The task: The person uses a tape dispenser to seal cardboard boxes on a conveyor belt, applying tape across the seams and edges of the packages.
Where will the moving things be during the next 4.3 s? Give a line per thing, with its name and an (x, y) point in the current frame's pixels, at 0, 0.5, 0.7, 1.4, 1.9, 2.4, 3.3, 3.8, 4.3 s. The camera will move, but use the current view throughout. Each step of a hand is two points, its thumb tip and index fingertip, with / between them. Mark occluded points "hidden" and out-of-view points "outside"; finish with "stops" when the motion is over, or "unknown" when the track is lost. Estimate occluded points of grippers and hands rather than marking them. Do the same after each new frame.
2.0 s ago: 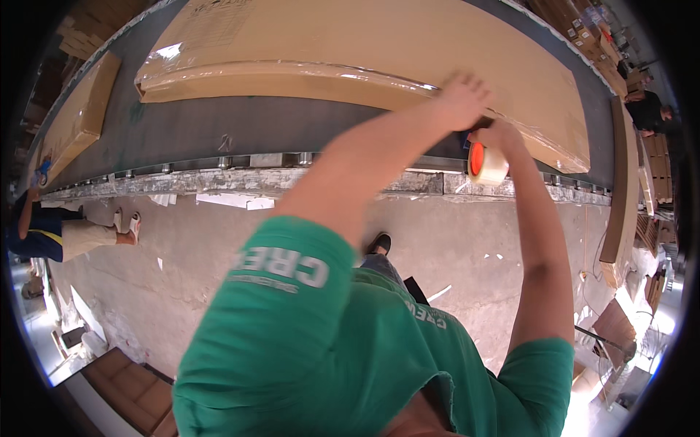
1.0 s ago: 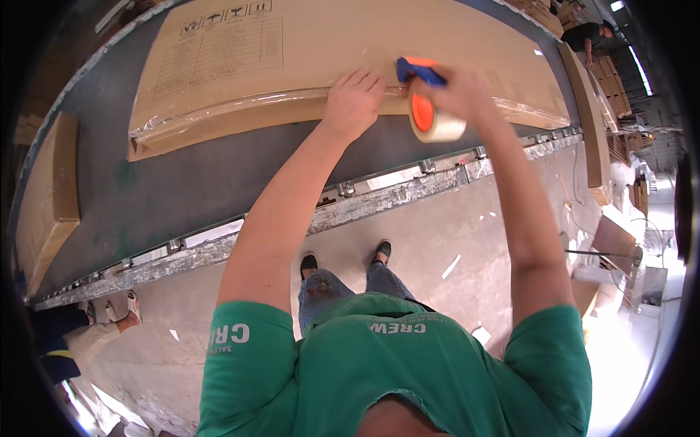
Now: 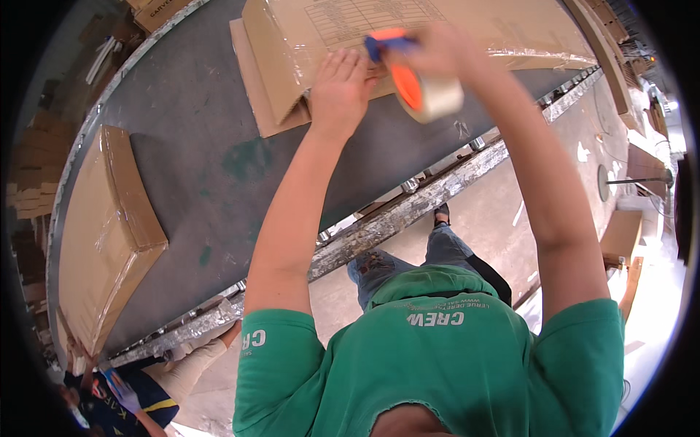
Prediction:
blue and orange tape dispenser: (416, 79) (444, 113) (523, 93) (502, 55) (443, 71) (565, 63) (613, 65) (578, 28) (579, 30)
long flat cardboard box: (437, 22) (437, 22) (437, 22) (437, 22) (437, 22) (437, 22) (437, 22) (502, 27) (529, 31)
left hand: (374, 79)/(364, 57) (406, 75)/(411, 35) (434, 80)/(419, 53) (343, 76)/(335, 78) (420, 41)/(384, 33) (484, 46)/(470, 48) (588, 75)/(587, 75) (566, 64)/(560, 44) (599, 63)/(595, 54)
right hand: (392, 68)/(399, 47) (434, 100)/(426, 87) (525, 99)/(505, 66) (503, 77)/(477, 50) (457, 98)/(448, 87) (583, 81)/(578, 76) (607, 64)/(604, 59) (570, 14)/(561, 12) (549, 0)/(546, 3)

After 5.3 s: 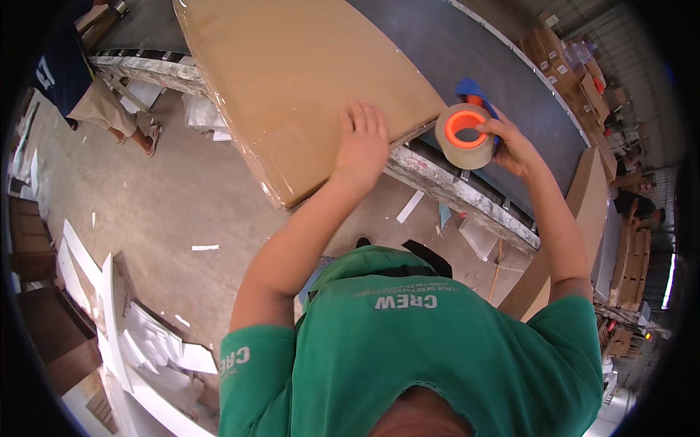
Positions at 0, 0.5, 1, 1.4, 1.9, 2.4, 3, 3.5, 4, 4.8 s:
blue and orange tape dispenser: (467, 128) (452, 183) (450, 198) (411, 220) (464, 231) (495, 185) (513, 146) (517, 204) (390, 266) (403, 284)
long flat cardboard box: (301, 71) (336, 82) stops
left hand: (381, 147)/(373, 108) (399, 154)/(409, 114) (342, 213)/(330, 166) (352, 223)/(341, 181) (408, 206)/(424, 161) (482, 160)/(487, 143) (487, 173)/(496, 141) (494, 186)/(508, 180) (447, 265)/(462, 238) (426, 261)/(438, 256)
right hand: (480, 122)/(476, 106) (448, 202)/(452, 172) (440, 191)/(444, 173) (406, 235)/(413, 199) (466, 221)/(458, 206) (497, 179)/(478, 165) (522, 131)/(511, 134) (536, 201)/(526, 193) (411, 250)/(406, 233) (402, 267)/(400, 258)

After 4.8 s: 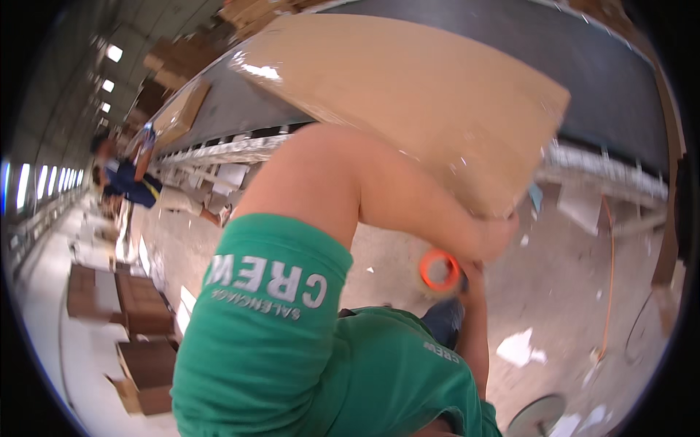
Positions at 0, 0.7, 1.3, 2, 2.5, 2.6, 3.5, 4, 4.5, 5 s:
blue and orange tape dispenser: (441, 272) (327, 69) (405, 64) (474, 31) (390, 41) (390, 41) (348, 265) (317, 223) (276, 151) (338, 182)
long flat cardboard box: (421, 98) (326, 69) (335, 63) (419, 108) (402, 95) (409, 82) stops
left hand: (465, 241)/(481, 232) (261, 74)/(247, 81) (220, 109)/(224, 108) (290, 189)/(302, 161) (327, 194)/(337, 154) (326, 196)/(342, 159) (355, 190)/(377, 153) (369, 189)/(388, 171) (345, 150)/(363, 112) (354, 151)/(378, 145)
right hand: (440, 255)/(439, 247) (366, 56)/(383, 41) (448, 124)/(448, 88) (494, 26)/(493, 21) (387, 245)/(378, 238) (369, 242)/(359, 230) (382, 290)/(416, 291) (328, 222)/(360, 232) (311, 155)/(344, 153) (344, 177)/(367, 187)

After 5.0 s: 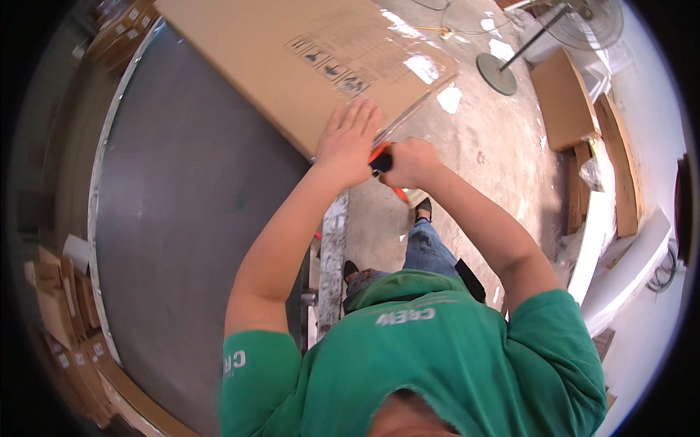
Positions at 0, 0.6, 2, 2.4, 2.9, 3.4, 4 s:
blue and orange tape dispenser: (394, 175) (443, 63) (478, 17) (421, 58) (451, 52) (434, 70) (482, 4)
long flat cardboard box: (306, 49) (306, 50) outside outside outside outside outside
left hand: (361, 152)/(377, 107) (270, 137)/(264, 134) (420, 27)/(404, 4) (463, 43)/(465, 34) (431, 37)/(451, 17) (438, 46)/(438, 36) outside
right hand: (383, 174)/(390, 155) (453, 56)/(441, 64) (482, 19)/(471, 20) (431, 44)/(419, 47) (465, 55)/(455, 56) (446, 62)/(435, 65) (491, 8)/(484, 9)

